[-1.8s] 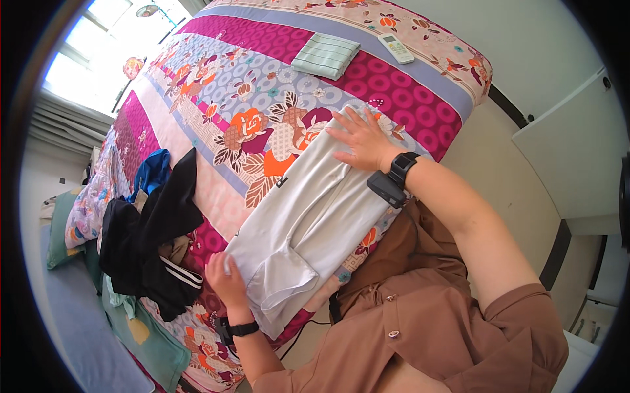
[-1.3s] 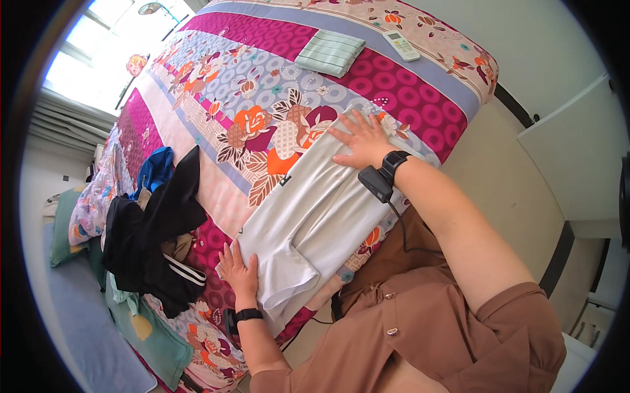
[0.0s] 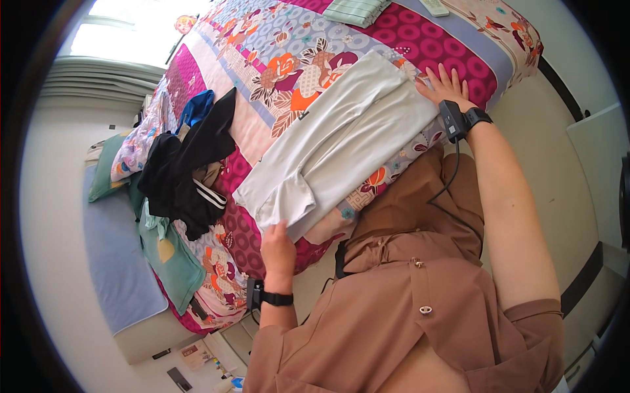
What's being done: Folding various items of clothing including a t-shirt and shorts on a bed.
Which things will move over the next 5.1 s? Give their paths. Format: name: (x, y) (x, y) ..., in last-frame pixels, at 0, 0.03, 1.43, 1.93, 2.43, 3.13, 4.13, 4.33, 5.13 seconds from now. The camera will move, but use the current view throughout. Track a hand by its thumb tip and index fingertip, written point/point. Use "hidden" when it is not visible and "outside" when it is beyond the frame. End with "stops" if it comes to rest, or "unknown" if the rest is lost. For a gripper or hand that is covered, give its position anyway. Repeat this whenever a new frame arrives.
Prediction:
white printed t-shirt: (333, 147) (333, 147) (334, 146) (334, 147) (335, 145) (333, 146) (343, 155) (341, 156) (334, 155)
left hand: (285, 236)/(288, 222) (281, 233)/(284, 222) (287, 178)/(282, 173) (297, 200)/(276, 184) (298, 200)/(276, 185) (290, 202)/(269, 190) (238, 189)/(237, 196) (230, 192)/(231, 193) (247, 196)/(240, 190)

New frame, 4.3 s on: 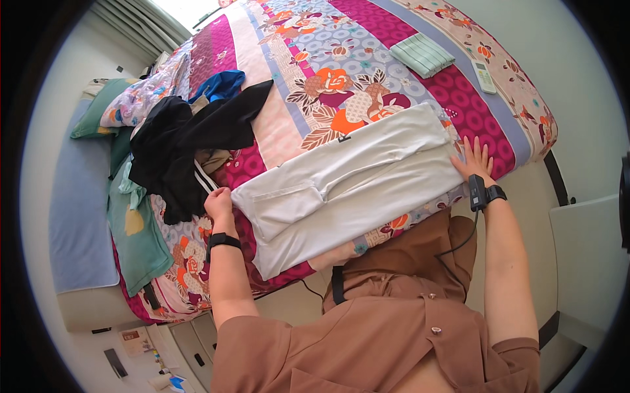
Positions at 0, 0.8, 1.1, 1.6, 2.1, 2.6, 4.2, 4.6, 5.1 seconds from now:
white printed t-shirt: (352, 187) (356, 186) (353, 186) (353, 186) (347, 182) (348, 176) stops
left hand: (228, 187)/(228, 188) (246, 197)/(239, 188) (246, 199)/(239, 187) (236, 195)/(231, 185) (235, 181)/(237, 184) (232, 179)/(237, 180) (258, 232)/(261, 230) (271, 205)/(264, 192) (277, 241)/(280, 231)

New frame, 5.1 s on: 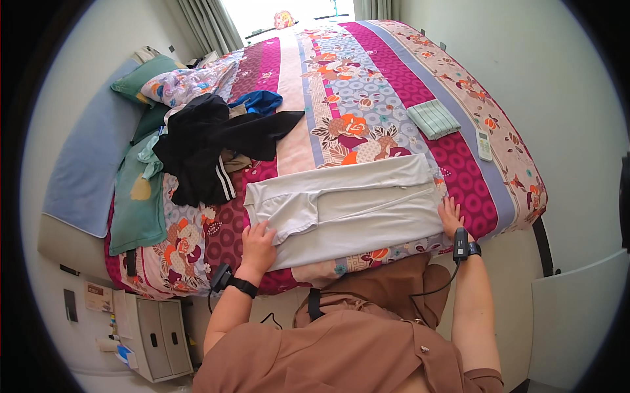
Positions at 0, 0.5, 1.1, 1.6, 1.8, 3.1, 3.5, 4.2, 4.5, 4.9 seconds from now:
white printed t-shirt: (346, 208) (345, 210) (349, 213) (345, 218) (342, 217) (362, 209) (368, 202) stops
left hand: (269, 246)/(275, 238) (273, 252)/(272, 247) (258, 189)/(254, 193) (246, 184)/(248, 188) (246, 184)/(244, 186) (406, 156)/(400, 153) (410, 144)/(404, 142) (413, 157)/(412, 150) (412, 157)/(413, 147) (404, 157)/(406, 149)

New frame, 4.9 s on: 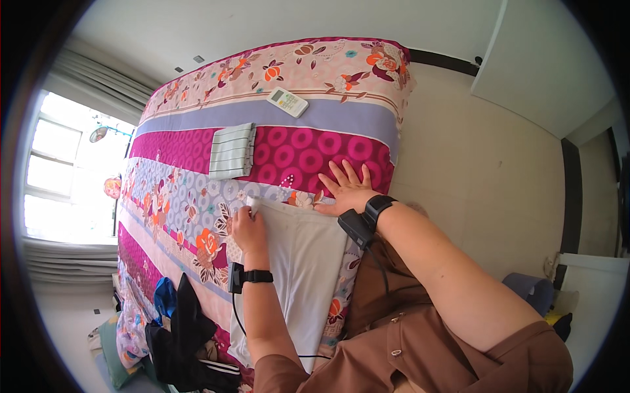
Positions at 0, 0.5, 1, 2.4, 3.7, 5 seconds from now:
white printed t-shirt: (285, 275) (289, 277) (286, 280) (287, 281) (284, 281) (267, 297)
left hand: (255, 214)/(248, 207) (268, 204)/(267, 205) (269, 260)/(256, 248) (295, 212)/(275, 201) (293, 380)/(294, 382) (249, 385)/(249, 383)

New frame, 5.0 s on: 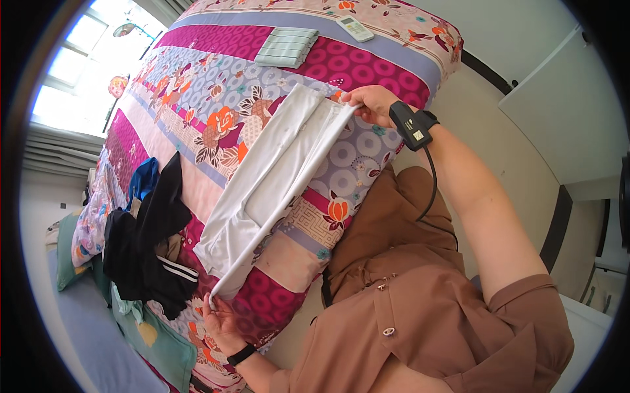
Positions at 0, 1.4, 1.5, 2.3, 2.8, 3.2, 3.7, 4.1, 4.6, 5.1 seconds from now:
white printed t-shirt: (271, 185) (266, 182) (266, 182) (261, 175) stops
left hand: (204, 296)/(206, 294) (196, 253)/(201, 261) (196, 252)/(201, 260) (256, 206)/(240, 192) (264, 210)/(242, 193) (263, 208)/(241, 191) (260, 204)/(238, 189) (296, 148)/(281, 128) (307, 124)/(290, 107) (321, 105)/(301, 91)
right hand: (352, 105)/(344, 100) (299, 93)/(311, 87) (300, 93)/(311, 86) (264, 190)/(255, 163) (290, 139)/(284, 111) (290, 138)/(283, 110) (358, 105)/(370, 81) (355, 112)/(368, 85) stops

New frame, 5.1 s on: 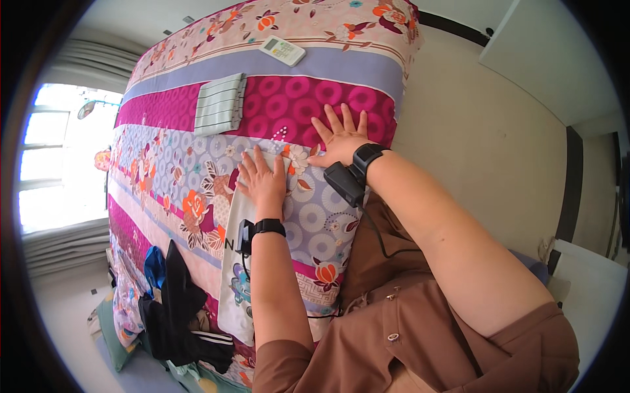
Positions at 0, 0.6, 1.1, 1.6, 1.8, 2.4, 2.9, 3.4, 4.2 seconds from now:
left hand: (278, 158)/(253, 148) (255, 228)/(227, 225) (260, 226)/(235, 223) (248, 264)/(222, 260) (248, 304)/(229, 303) (246, 334)/(235, 325) (250, 341)/(237, 328) (243, 306)/(227, 300) (249, 293)/(227, 289)

